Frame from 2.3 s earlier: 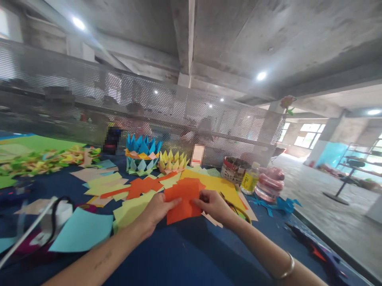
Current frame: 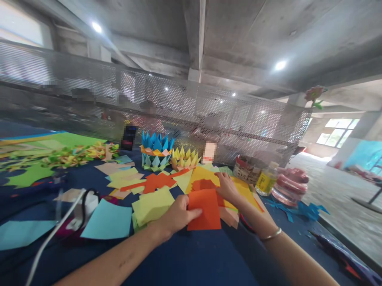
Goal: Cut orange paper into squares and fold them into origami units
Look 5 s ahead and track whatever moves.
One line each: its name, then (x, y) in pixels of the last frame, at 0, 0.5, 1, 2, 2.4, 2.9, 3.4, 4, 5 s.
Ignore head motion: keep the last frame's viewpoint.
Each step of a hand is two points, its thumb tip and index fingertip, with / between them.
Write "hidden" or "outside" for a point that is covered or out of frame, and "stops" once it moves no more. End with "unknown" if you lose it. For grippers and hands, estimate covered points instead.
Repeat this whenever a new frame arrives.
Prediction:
orange paper square: (204, 210) (183, 181) (190, 192) outside (267, 214) (272, 220) (270, 219) (264, 225) (259, 222)
stack of orange paper squares: (207, 188) (208, 193) (208, 204) stops
left hand: (207, 212)/(204, 207) (188, 183)/(185, 183) (194, 195)/(189, 191) (195, 188)/(192, 186) outside outside outside outside (269, 256)/(271, 250)
right hand: (210, 187)/(211, 175) (204, 182)/(205, 177) (210, 189)/(206, 187) (275, 274)/outside (279, 199)/(272, 200) (287, 207)/(277, 206) (283, 208)/(274, 207) (277, 211)/(270, 213) (272, 209)/(265, 210)

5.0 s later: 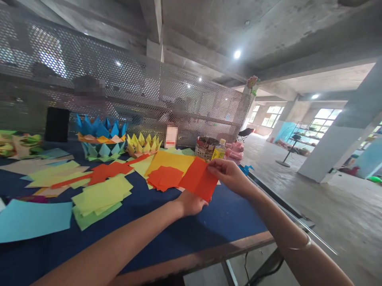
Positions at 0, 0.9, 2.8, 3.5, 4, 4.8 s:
orange paper square: (199, 180) (202, 183) (202, 188) (202, 187) (193, 186) (165, 178)
left hand: (210, 203)/(213, 199) (209, 205)/(210, 200) outside (202, 217)/(205, 223) (219, 279)/(225, 276) (167, 175)/(166, 177)
right hand: (207, 168)/(205, 171) (212, 172)/(209, 175) (211, 176)/(208, 179) (211, 176)/(208, 178) (200, 175)/(199, 178) (176, 171)/(176, 171)

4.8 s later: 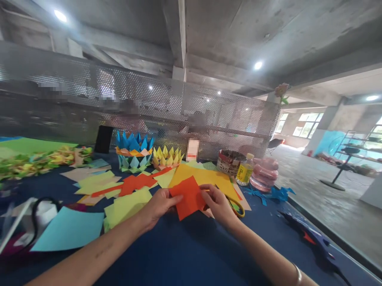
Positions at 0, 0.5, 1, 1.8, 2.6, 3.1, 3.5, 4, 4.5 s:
orange paper square: (187, 198) (188, 209) (187, 203) (184, 205) (183, 202) (189, 201) (187, 203) stops
left hand: (191, 196)/(189, 197) (190, 207)/(187, 206) (190, 215)/(191, 212) (190, 204)/(189, 199) (187, 200)/(187, 199) (194, 208)/(195, 196) (193, 203)/(195, 199) stops
right hand: (200, 191)/(198, 190) (206, 205)/(199, 199) (194, 206)/(199, 209) (199, 213)/(191, 211) (192, 207)/(201, 210) (197, 201)/(208, 209) (195, 202)/(201, 195) (196, 201)/(204, 212) (197, 200)/(206, 212)

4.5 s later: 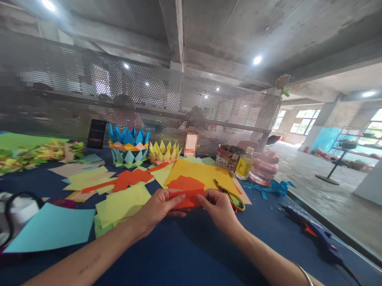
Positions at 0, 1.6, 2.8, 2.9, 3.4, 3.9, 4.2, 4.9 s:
orange paper square: (187, 199) (187, 199) (188, 197) (187, 196) (187, 194) (186, 198) (177, 216) (177, 222)
left hand: (193, 195)/(195, 195) (192, 205)/(191, 201) (184, 207)/(185, 200) (182, 206)/(184, 198) (182, 203)/(181, 196) unknown
right hand: (196, 194)/(206, 206) (186, 207)/(186, 207) (194, 201)/(193, 203) (195, 201)/(198, 205) (198, 196)/(204, 203) (201, 198)/(205, 203) (195, 209)/(196, 211) (194, 208)/(195, 211)

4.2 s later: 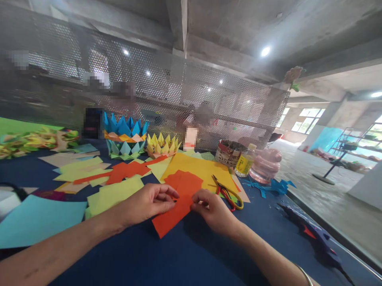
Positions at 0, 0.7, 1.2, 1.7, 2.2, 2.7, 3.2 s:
orange paper square: (173, 213) (173, 219) (169, 229) (177, 230) (177, 234) (171, 238) (170, 239)
left hand: (181, 203)/(179, 199) (177, 205)/(176, 204) (167, 219)/(177, 200) (153, 245)/(176, 248) (160, 242)/(169, 259) (161, 244)/(169, 253) (165, 239)/(172, 239)
right hand: (192, 206)/(194, 208) (191, 205)/(192, 208) (184, 228)/(164, 216) (192, 226)/(184, 243) (186, 244)/(178, 253) (178, 253)/(181, 250) (172, 246)/(180, 245)

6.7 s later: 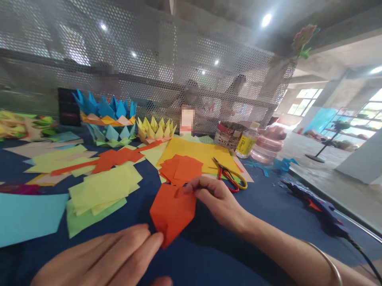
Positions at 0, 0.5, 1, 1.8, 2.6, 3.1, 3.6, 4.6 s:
orange paper square: (172, 213) (170, 200) (166, 237) (169, 231) stops
right hand: (198, 195)/(184, 195) (199, 221)/(173, 200) (190, 221)/(181, 234) (179, 252)/(185, 249) (170, 238)/(179, 237) (169, 240)/(179, 238) (169, 241)/(180, 237) (170, 237)/(180, 237)

